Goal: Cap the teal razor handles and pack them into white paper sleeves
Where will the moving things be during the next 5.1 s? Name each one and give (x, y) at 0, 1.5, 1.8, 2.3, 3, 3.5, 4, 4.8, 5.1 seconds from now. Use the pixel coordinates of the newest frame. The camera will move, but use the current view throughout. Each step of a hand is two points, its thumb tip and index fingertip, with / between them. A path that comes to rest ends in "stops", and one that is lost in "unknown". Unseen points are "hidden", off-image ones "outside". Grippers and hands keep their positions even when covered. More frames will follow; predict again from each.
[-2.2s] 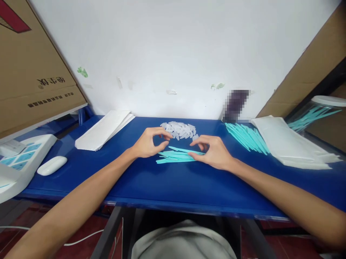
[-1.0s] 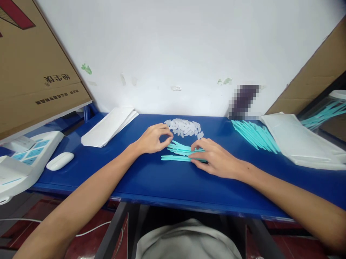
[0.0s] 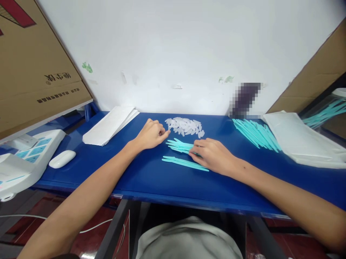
teal razor handle: hidden hidden hidden hidden (184, 143) (186, 142) (186, 143) (191, 146) (189, 147)
left hand: (171, 132)/(162, 140) (175, 140)/(178, 139) (178, 143)/(183, 139) (180, 144)/(181, 144) (181, 145)/(181, 144) (179, 141)/(181, 143) (180, 144)/(181, 143) (183, 145)/(186, 147) (182, 145)/(183, 147)
right hand: (191, 154)/(193, 156) (195, 151)/(193, 152) (193, 151)/(193, 152) (192, 152)/(191, 152) (192, 155)/(190, 157) (195, 148)/(192, 147) (194, 149)/(193, 150) (197, 145)/(194, 145) (195, 154)/(190, 152)

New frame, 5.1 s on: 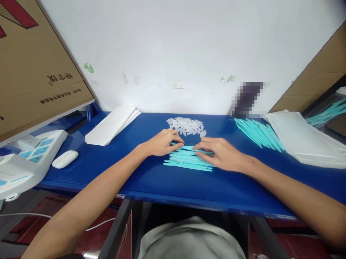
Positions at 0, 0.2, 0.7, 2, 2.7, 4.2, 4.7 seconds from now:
left hand: (184, 145)/(185, 147) (185, 146)/(185, 147) (184, 145)/(184, 148) (183, 144)/(184, 146) (179, 142)/(183, 144) (171, 137)/(173, 141) (172, 139)/(173, 138)
right hand: (197, 153)/(192, 152) (193, 169)/(187, 166) (193, 169)/(186, 165) (192, 164)/(190, 163) (193, 160)/(192, 157) (202, 150)/(209, 153) (212, 151)/(216, 154)

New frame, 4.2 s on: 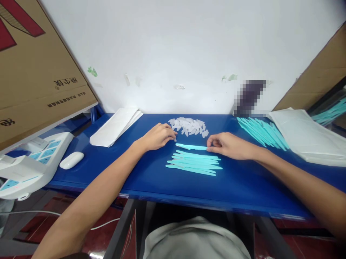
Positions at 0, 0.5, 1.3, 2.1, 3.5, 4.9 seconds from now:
teal razor handle: (194, 147) (200, 144) (199, 140) (199, 141) (198, 146) (198, 146)
teal razor handle: (195, 148) (200, 146) (198, 149) (198, 149) (197, 137) (199, 144)
translucent razor cap: (175, 133) (176, 137) (178, 137) (184, 140) (182, 142) (182, 142)
translucent razor cap: hidden hidden hidden hidden (175, 136) (184, 141)
left hand: (173, 137)/(175, 141) (174, 139)/(175, 138) (175, 137)/(178, 138) (181, 140)/(183, 141) (174, 137)/(173, 139) (173, 135)/(175, 133)
right hand: (205, 150)/(211, 152) (214, 151)/(218, 153) (208, 143)/(209, 146) (206, 142)/(205, 145) (211, 138)/(210, 142) (208, 148)/(215, 148)

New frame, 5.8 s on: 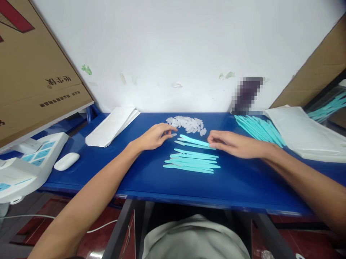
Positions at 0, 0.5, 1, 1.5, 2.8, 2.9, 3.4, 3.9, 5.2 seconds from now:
teal razor handle: (197, 140) (196, 131) (196, 135) (196, 139) (195, 142) (195, 142) (195, 142) hidden hidden
teal razor handle: (196, 153) (196, 153) (196, 153) (196, 153) (196, 153) (198, 153) (197, 151) (196, 138) (195, 141)
translucent razor cap: (175, 132) (177, 128) (179, 132) (183, 138) (180, 139) hidden hidden hidden hidden
translucent razor cap: hidden hidden hidden hidden (174, 135) (174, 137) (173, 135) (175, 135) (180, 139)
left hand: (172, 135)/(176, 134) (175, 131)/(179, 131) (177, 134)/(178, 135) (182, 138)/(184, 139) (171, 135)/(174, 134) (170, 137)/(173, 137) (169, 135)/(171, 136) (173, 135)/(173, 136) (169, 133)/(171, 132)
right hand: (210, 145)/(214, 148) (211, 137)/(212, 139) (210, 139)/(210, 140) (208, 143)/(208, 145) (207, 155)/(207, 156) (209, 155)/(208, 156) (208, 152)/(210, 151) (209, 147)/(215, 150) (205, 154)/(209, 156)

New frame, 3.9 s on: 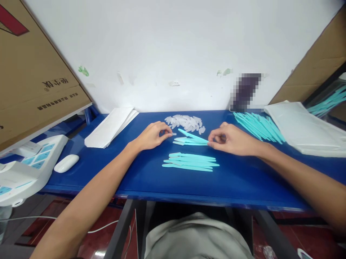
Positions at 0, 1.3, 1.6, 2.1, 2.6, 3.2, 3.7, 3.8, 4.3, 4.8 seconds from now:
teal razor handle: (192, 156) (192, 156) (192, 156) (191, 152) (195, 133) (195, 131) (193, 132) (193, 134) (193, 138) (193, 138)
translucent razor cap: (174, 134) (179, 138) hidden hidden hidden hidden hidden hidden hidden hidden
translucent razor cap: hidden (169, 128) (168, 132) (169, 135) (170, 129) (175, 128) (177, 131) (180, 133) (180, 135) hidden
left hand: (172, 135)/(172, 135) (167, 132)/(170, 132) (167, 133)/(172, 132) (167, 135)/(167, 136) (169, 131)/(170, 132) (171, 128)/(174, 130) (175, 130)/(177, 133) (177, 132)/(180, 134) (168, 131)/(173, 126) (169, 133)/(171, 132)
right hand: (208, 145)/(214, 148) (204, 152)/(209, 154) (205, 157)/(205, 159) (208, 152)/(210, 157) (210, 135)/(213, 140) (209, 132)/(209, 136) (209, 133)/(206, 135) (208, 134)/(205, 136) (205, 136)/(208, 139) (201, 157)/(201, 157)

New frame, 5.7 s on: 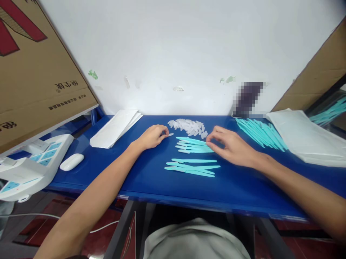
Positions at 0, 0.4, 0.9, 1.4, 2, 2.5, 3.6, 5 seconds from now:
teal razor handle: (195, 141) (200, 131) (199, 135) (196, 137) (196, 142) hidden hidden hidden
teal razor handle: (195, 160) (195, 160) (195, 160) (195, 160) (195, 160) (194, 160) (197, 136) (196, 135)
translucent razor cap: (170, 135) (168, 134) (170, 136) (178, 135) (183, 139) hidden hidden hidden
translucent razor cap: hidden hidden hidden hidden hidden (172, 128) (174, 132) (181, 133)
left hand: (167, 135)/(168, 136) (165, 136)/(170, 133) (166, 136)/(166, 137) (174, 135)/(175, 136) (177, 131)/(175, 138) (173, 132)/(174, 128) (174, 136)/(175, 135) (183, 134)/(180, 133)
right hand: (208, 143)/(208, 146) (213, 134)/(206, 131) (210, 137)/(204, 137) (209, 138)/(201, 138) (207, 143)/(203, 144) (204, 163)/(202, 162) (208, 139)/(205, 138) (208, 138)/(204, 140)

